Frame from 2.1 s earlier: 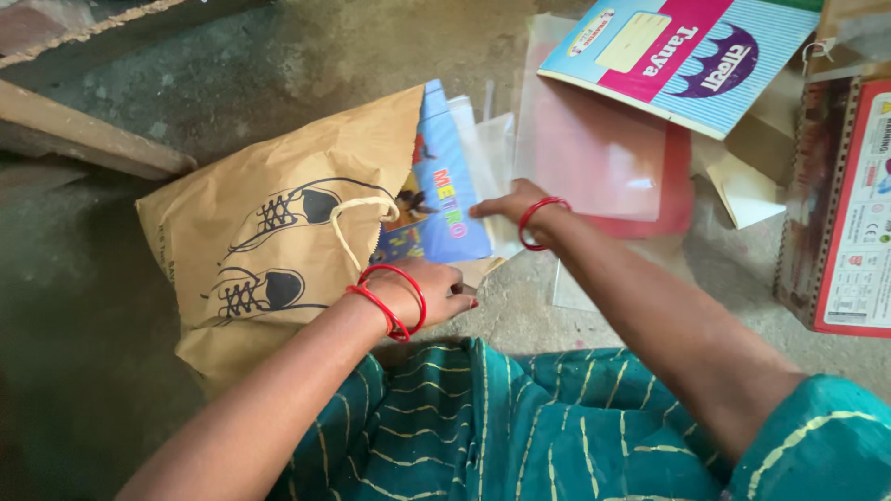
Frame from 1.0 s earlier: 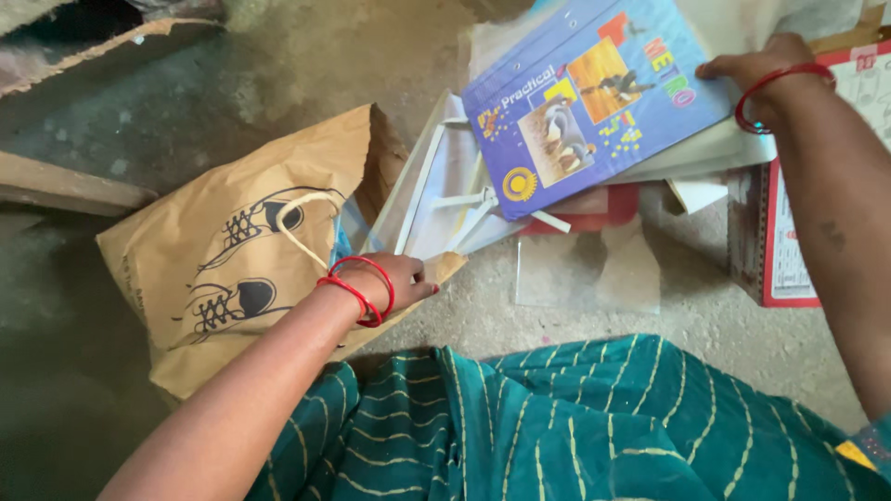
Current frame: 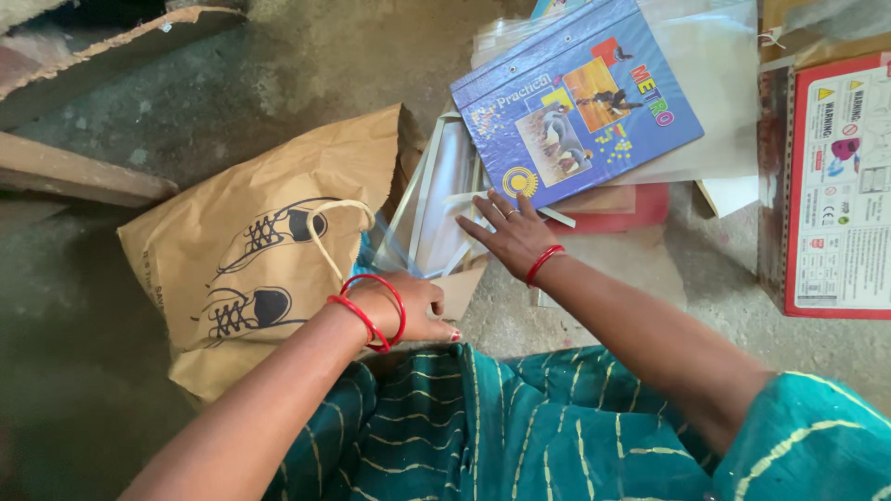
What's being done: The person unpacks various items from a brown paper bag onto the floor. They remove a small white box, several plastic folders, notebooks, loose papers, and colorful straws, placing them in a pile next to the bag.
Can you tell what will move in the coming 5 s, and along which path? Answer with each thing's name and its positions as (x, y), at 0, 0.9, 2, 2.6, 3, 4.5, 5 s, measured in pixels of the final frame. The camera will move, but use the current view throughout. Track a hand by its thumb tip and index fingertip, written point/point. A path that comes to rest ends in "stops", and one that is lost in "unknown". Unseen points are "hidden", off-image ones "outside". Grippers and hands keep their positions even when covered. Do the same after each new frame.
clear plastic covers with white strips: (440, 195) (479, 160) (499, 180) (500, 170) (501, 176) (479, 227) (479, 227)
light blue notebook with frosted plastic sheet: hidden (349, 255) (349, 255) (349, 255) (349, 255) (355, 208) (381, 179)
left hand: (452, 339)/(433, 316) (423, 356)/(401, 339) (428, 304)/(411, 283) (439, 344)/(426, 303) (403, 336)/(410, 335) (340, 262)/(342, 250) (431, 231)/(429, 225)
right hand: (493, 238)/(459, 216) (511, 189)/(489, 172) (525, 208)/(537, 182) (496, 246)/(473, 217) (487, 279)/(464, 255) (461, 295)/(460, 294) (458, 241)/(448, 230)

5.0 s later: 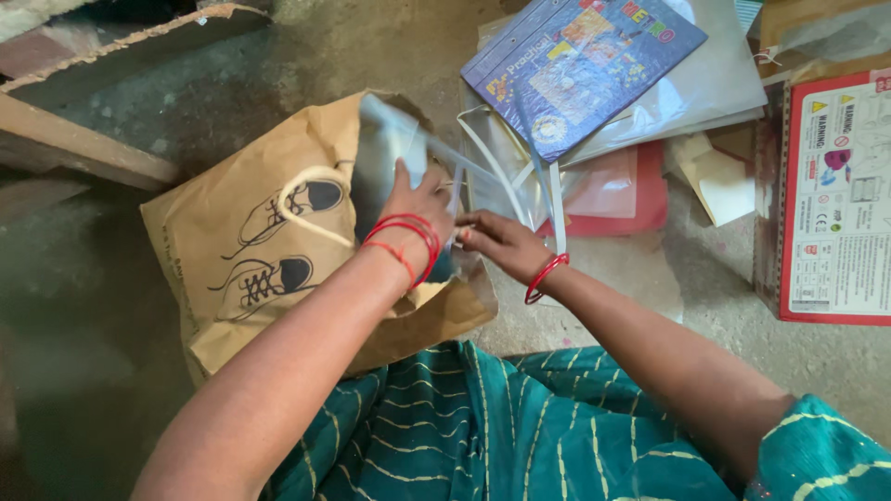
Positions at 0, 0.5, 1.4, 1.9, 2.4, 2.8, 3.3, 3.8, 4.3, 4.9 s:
light blue notebook with frosted plastic sheet: (393, 174) (469, 189) (576, 131) (611, 117) (602, 122) stops
clear folded plastic sheet: hidden hidden (415, 196) (415, 196) (415, 196) (415, 193) (419, 193) (552, 140) (563, 64) (563, 64)
translucent plastic folders with white papers: hidden hidden hidden (368, 242) (368, 242) (368, 242) (368, 242) (368, 242) (368, 242) (366, 220)
left hand: (439, 226)/(436, 221) (489, 221)/(506, 178) (402, 284)/(394, 261) (372, 281)/(376, 281) (377, 297)/(377, 299) (396, 301)/(393, 294) (401, 299)/(394, 280) (391, 297)/(386, 277) (381, 294)/(384, 285) (383, 272)/(400, 258)
right hand: (465, 236)/(454, 225) (494, 227)/(503, 211) (660, 147)/(657, 142) (689, 134)/(738, 106) (455, 219)/(458, 191) (437, 184)/(452, 129) (450, 186)/(452, 187) (652, 123)/(652, 125) (528, 175)/(509, 163) (457, 308)/(447, 305)

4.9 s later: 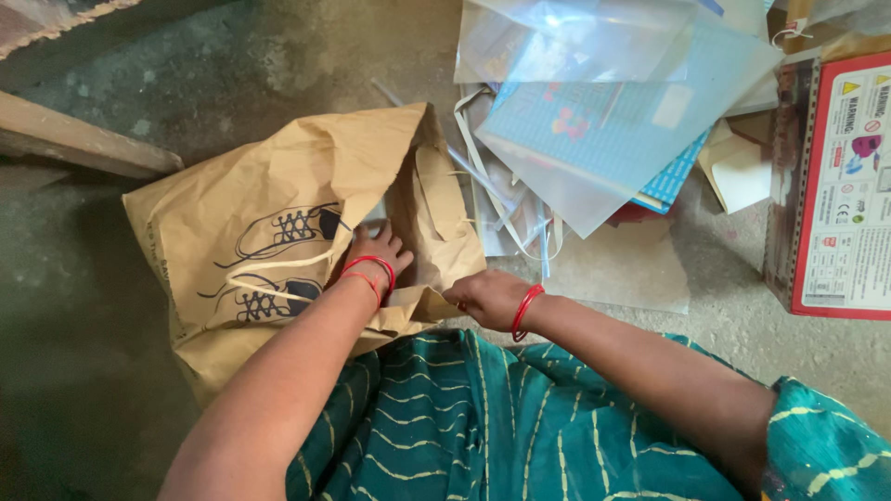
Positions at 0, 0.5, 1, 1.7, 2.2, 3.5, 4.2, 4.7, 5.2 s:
translucent plastic folders with white papers: (370, 216) (389, 186) (432, 168) (568, 142) (640, 94) (506, 92) stops
red Spider-Man notebook: hidden hidden hidden (361, 233) (349, 228) hidden hidden (389, 212) (446, 235)
left hand: (388, 268)/(406, 254) (405, 246)/(408, 237) (481, 212)/(499, 193) (401, 289)/(385, 268) (370, 269)/(365, 243) (354, 286)/(374, 273) (354, 289)/(367, 269) (409, 240)/(417, 232) (449, 212)/(457, 203)
right hand: (464, 306)/(454, 303) (459, 270)/(454, 245) (481, 237)/(490, 217) (648, 149)/(657, 130) (712, 132)/(720, 122) (539, 229)/(538, 203) (525, 231)/(522, 209) (481, 272)/(474, 251) (481, 223)/(473, 225)

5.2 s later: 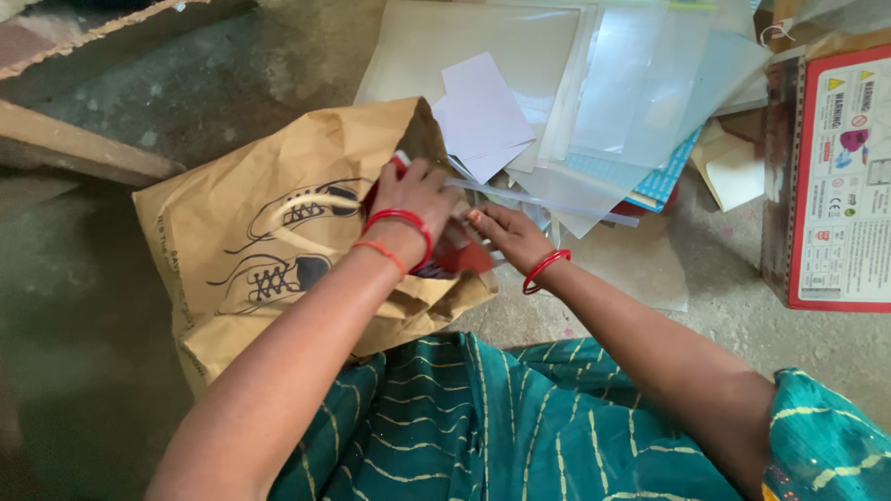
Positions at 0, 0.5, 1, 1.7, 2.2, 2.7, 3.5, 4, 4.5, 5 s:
red Spider-Man notebook: (439, 230) (496, 171) (596, 104) (530, 128) stops
tan book with portrait cover: (416, 231) (410, 232) (403, 233) (405, 234) (404, 232) (409, 237) (409, 239) (407, 240) (443, 208) (553, 117)
left hand: (442, 207)/(449, 199) (454, 236)/(462, 174) (410, 294)/(385, 299) (412, 289)/(392, 298) (409, 290)/(394, 294) (407, 290)/(395, 295) (409, 287)/(397, 291) (406, 292)/(392, 294) (396, 285)/(380, 288) (416, 275)/(403, 265)
right hand: (474, 219)/(466, 221) (560, 162)/(568, 149) (656, 107)/(693, 71) (434, 254)/(450, 224) (421, 248)/(449, 226) (426, 240)/(442, 238) (441, 239)/(443, 239) (421, 245)/(433, 232) (492, 207)/(486, 193) (625, 134)/(622, 112)

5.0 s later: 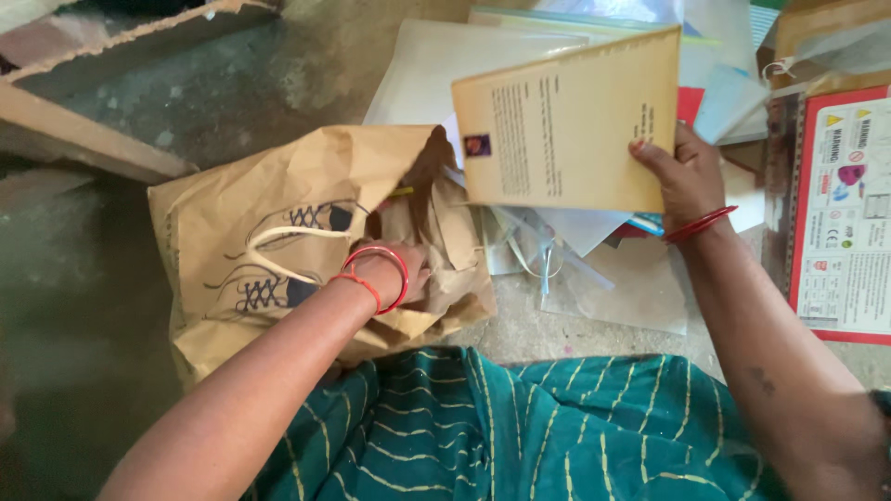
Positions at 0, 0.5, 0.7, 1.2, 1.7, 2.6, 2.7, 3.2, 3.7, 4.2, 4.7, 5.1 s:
tan book with portrait cover: (568, 125) (626, 121) (631, 138) (630, 139) (634, 131) stops
bunch of pink, yellow and clear plastic straws: hidden hidden hidden hidden hidden (361, 195) (361, 195) (361, 195) (341, 207) (362, 219) (446, 214) (569, 156)
left hand: (428, 273)/(415, 263) (422, 278)/(407, 272) (420, 280)/(408, 273) (422, 285)/(403, 280) (414, 294)/(397, 288) (323, 237)/(297, 198) (328, 239)/(303, 193) (377, 245)/(362, 200) (379, 248)/(361, 218) (370, 250)/(350, 231) (361, 257)/(337, 248) (359, 250)/(338, 235)
right hand: (635, 145)/(634, 124) (643, 187)/(614, 164) (666, 218)/(639, 193) (665, 216)/(648, 178) (485, 302)/(459, 287) (436, 354)/(417, 342) (436, 361)/(417, 351) (419, 239)/(411, 214) (377, 236)/(357, 198) (433, 229)/(416, 212) (527, 264)/(525, 250) (656, 216)/(657, 170)

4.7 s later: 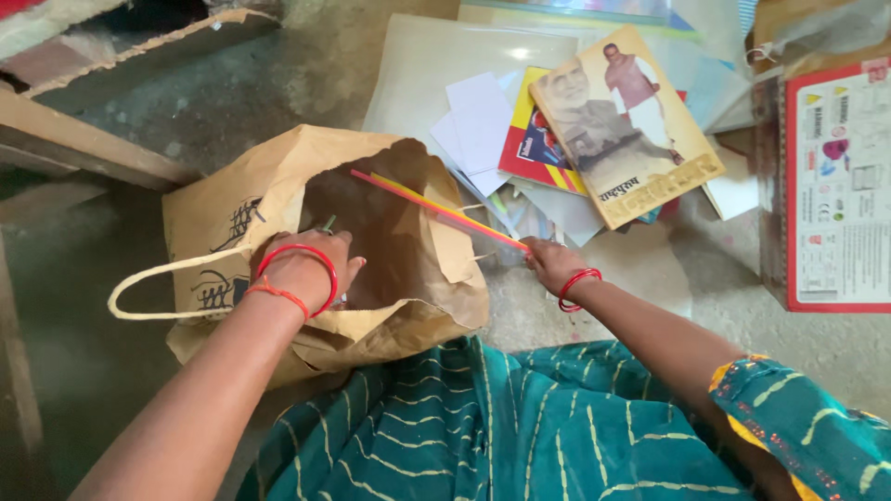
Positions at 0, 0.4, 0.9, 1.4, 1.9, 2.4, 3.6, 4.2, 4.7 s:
brown paper bag with shoe print: (320, 253) (319, 260) (316, 266) (316, 260) (317, 277) (334, 269) (385, 271) (350, 278) (350, 278)
bunch of pink, yellow and clear plastic straws: (443, 212) (560, 148) (582, 101) (571, 117) stops
orange booklet with green straw: (326, 271) (326, 271) (326, 271) (326, 271) (326, 271) hidden hidden (487, 286) (581, 266)
left hand: (359, 259)/(336, 251) (357, 252)/(337, 239) (291, 206)/(300, 136) (257, 202)/(257, 183) (317, 213)/(313, 179) (378, 223)/(367, 154) (265, 280)/(247, 270) (222, 147)/(208, 130) (547, 272)/(542, 190)
right hand: (527, 256)/(524, 243) (651, 201)/(650, 156) (643, 152)/(669, 96) (476, 232)/(479, 177) (435, 266)/(443, 259) (406, 267)/(402, 252) (422, 297)/(416, 270) (498, 272)/(506, 237) (558, 245)/(560, 205)

